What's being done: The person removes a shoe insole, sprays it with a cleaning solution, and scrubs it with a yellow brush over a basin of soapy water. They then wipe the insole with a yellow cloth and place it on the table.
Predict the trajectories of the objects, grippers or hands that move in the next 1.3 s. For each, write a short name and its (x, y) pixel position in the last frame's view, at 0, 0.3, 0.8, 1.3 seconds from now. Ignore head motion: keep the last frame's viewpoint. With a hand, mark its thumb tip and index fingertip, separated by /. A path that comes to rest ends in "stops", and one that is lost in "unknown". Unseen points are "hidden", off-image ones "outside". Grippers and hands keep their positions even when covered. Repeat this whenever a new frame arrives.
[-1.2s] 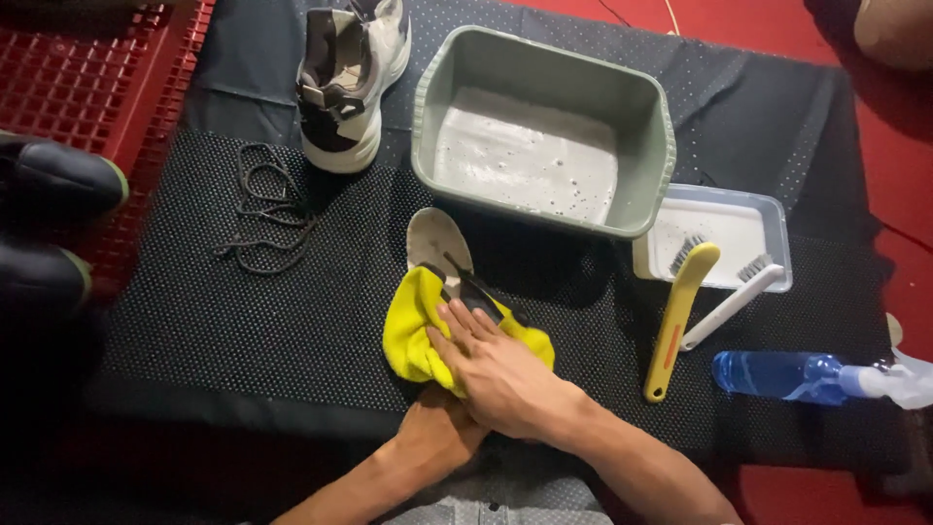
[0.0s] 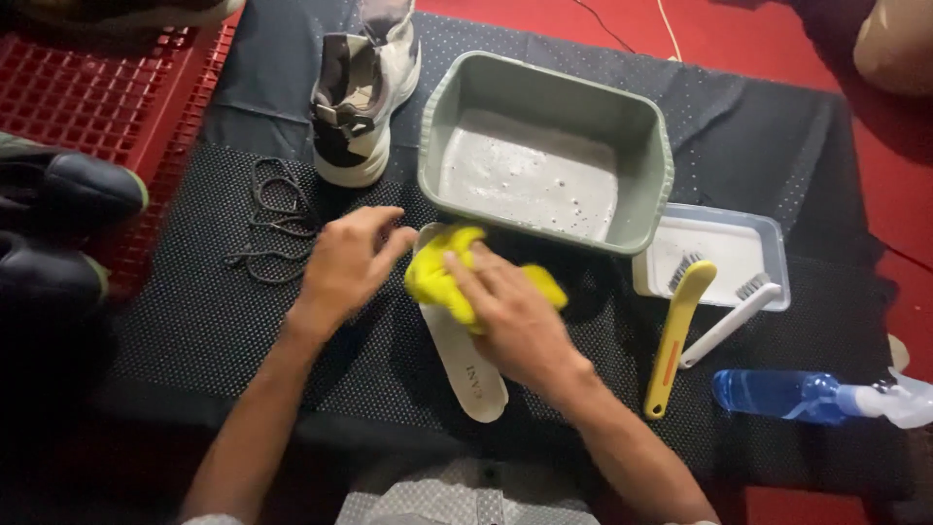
yellow cloth: (469, 277) (472, 320) (554, 406) (588, 333)
beige shoe insole: (456, 327) (456, 326) (440, 308) (429, 296)
left hand: (410, 234)/(408, 220) (432, 246)/(427, 229) (397, 234)/(400, 227) (247, 193)/(238, 164)
right hand: (473, 316)/(443, 264) (453, 376)/(444, 338) (585, 439)/(572, 405) (482, 388)/(484, 345)

